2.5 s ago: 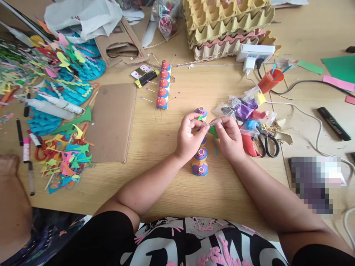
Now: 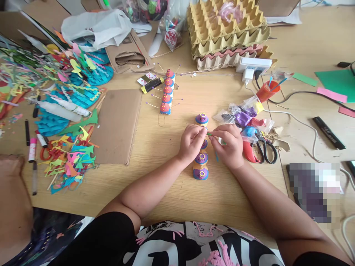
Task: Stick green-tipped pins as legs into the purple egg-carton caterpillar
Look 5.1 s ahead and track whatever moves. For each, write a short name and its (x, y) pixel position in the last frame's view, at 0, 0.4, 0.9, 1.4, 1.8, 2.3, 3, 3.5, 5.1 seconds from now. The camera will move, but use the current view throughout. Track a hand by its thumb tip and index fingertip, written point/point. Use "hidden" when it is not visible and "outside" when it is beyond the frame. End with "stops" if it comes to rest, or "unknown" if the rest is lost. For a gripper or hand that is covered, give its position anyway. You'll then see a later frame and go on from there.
small green clay piece: (208, 134) hidden hidden hidden hidden hidden hidden (200, 124) (192, 117)
wooden toothpick: hidden hidden hidden hidden hidden hidden (232, 107) (216, 127) (206, 130)
left hand: (207, 129)/(208, 137) (205, 126)/(204, 129) (203, 124)/(202, 128) (204, 125)/(202, 129) (203, 125)/(203, 129) (203, 126)/(203, 129) (200, 123)/(199, 126) (205, 125)/(200, 125) (203, 123)/(193, 118)
right hand: (210, 136)/(208, 136) (216, 131)/(215, 122) (274, 79)/(280, 82) unknown

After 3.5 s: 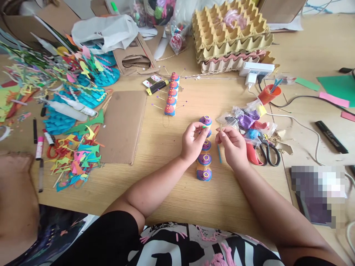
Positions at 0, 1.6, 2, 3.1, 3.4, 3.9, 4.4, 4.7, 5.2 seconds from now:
small green clay piece: (205, 126) (197, 119) (198, 119) (204, 121) stops
wooden toothpick: (221, 129) (210, 132) (212, 133) (214, 136) stops
wooden toothpick: hidden hidden (227, 126) (219, 134) (225, 132) (229, 133) (232, 132) stops
left hand: (210, 128)/(204, 127) (207, 125)/(197, 120) (210, 126)/(199, 120) (214, 131)/(204, 122) stops
right hand: (219, 131)/(218, 131) (291, 88)/(295, 86) (232, 122)/(231, 126) (222, 134)/(221, 134) (231, 128)/(230, 132) (238, 124)/(235, 128) (239, 125)/(235, 130) (242, 125)/(238, 128) (238, 126)/(236, 130)

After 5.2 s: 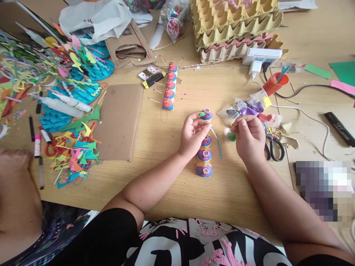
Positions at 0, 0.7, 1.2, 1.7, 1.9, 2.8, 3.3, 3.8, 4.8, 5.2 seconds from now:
small green clay piece: (202, 115) (202, 114) (202, 114) (202, 114) (202, 114) (203, 114) (206, 115) (210, 117) (211, 119) (212, 118)
wooden toothpick: (215, 133) (215, 133) (214, 133) (214, 133) (214, 132) (214, 130) (216, 128) (217, 129) (221, 125) (220, 132)
wooden toothpick: (235, 125) (235, 125) (235, 125) (235, 125) (235, 125) (216, 129) (219, 129) (219, 130) (223, 137) (230, 137)
left hand: (212, 123)/(203, 115) (212, 124)/(203, 115) (212, 124)/(202, 115) (212, 124)/(202, 115) (212, 124)/(202, 115) (212, 124)/(203, 115) (214, 124)/(206, 115) (216, 128)/(209, 115) (214, 129)/(210, 117) (216, 131)/(212, 117)
right hand: (241, 119)/(238, 123) (240, 119)/(239, 123) (240, 118)/(239, 122) (240, 117)/(239, 121) (242, 116)/(239, 121) (217, 131)/(213, 129) (218, 130)/(219, 134) (219, 130)/(218, 134) (222, 128)/(221, 132) (226, 126)/(226, 130)

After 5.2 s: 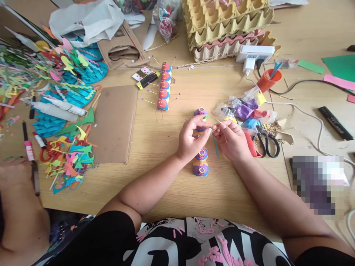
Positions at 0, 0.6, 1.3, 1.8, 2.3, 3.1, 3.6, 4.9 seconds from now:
small green clay piece: (206, 117) (201, 114) (200, 113) stops
left hand: (210, 129)/(206, 115) (209, 127)/(202, 113) (208, 125)/(199, 112) stops
right hand: (220, 124)/(220, 128) (211, 130)/(213, 133) (212, 130)/(212, 131) (213, 129)/(212, 131) (209, 131)/(212, 132) (211, 129)/(212, 132) stops

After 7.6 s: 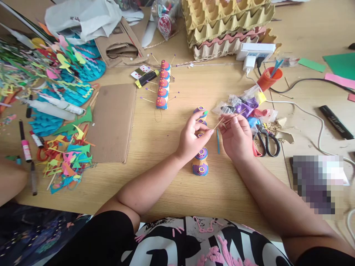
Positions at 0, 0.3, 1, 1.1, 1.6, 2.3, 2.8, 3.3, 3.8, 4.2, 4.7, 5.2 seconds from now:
small green clay piece: (206, 113) (202, 111) (202, 112) (200, 111) (198, 111) (198, 109) (197, 109) (197, 109) (197, 109) (196, 109) (195, 109) (193, 108)
wooden toothpick: (218, 123) (219, 121) (211, 125) stops
wooden toothpick: (228, 120) (224, 118) (213, 124) (213, 124) (214, 123) (214, 122) (214, 123) (214, 124) hidden hidden hidden hidden
left hand: (212, 130)/(206, 112) (212, 128)/(203, 111) (209, 127)/(201, 110) (209, 127)/(201, 110) (206, 124)/(198, 110) (208, 125)/(197, 109) (205, 124)/(196, 109) (205, 124)/(196, 108) (206, 124)/(196, 108) (206, 123)/(195, 109) (207, 124)/(195, 109) (205, 122)/(193, 108)
right hand: (233, 118)/(230, 119) (220, 122)/(220, 126) (211, 129)/(211, 132) (212, 128)/(213, 131) (215, 126)/(214, 131) (214, 125)/(216, 128) (214, 126)/(215, 130) (213, 126)/(210, 129) (212, 127)/(210, 129) (211, 128)/(209, 130) (209, 130)/(209, 129) (214, 127)/(213, 127)

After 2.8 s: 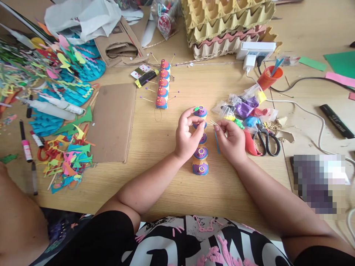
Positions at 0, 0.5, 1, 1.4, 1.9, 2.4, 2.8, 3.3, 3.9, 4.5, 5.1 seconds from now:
small green clay piece: (197, 109) (196, 108) (197, 109) (196, 108) (195, 108) (193, 107) (191, 106) (189, 106) (196, 108) stops
right hand: (214, 125)/(215, 129) (213, 126)/(210, 128) (212, 126)/(210, 129) (211, 127)/(209, 129) (209, 130)/(209, 128) (214, 127)/(213, 126) (214, 126)/(215, 126) (230, 116)/(234, 122) (209, 128)/(210, 129) (213, 127)/(214, 128) (210, 130)/(209, 134)

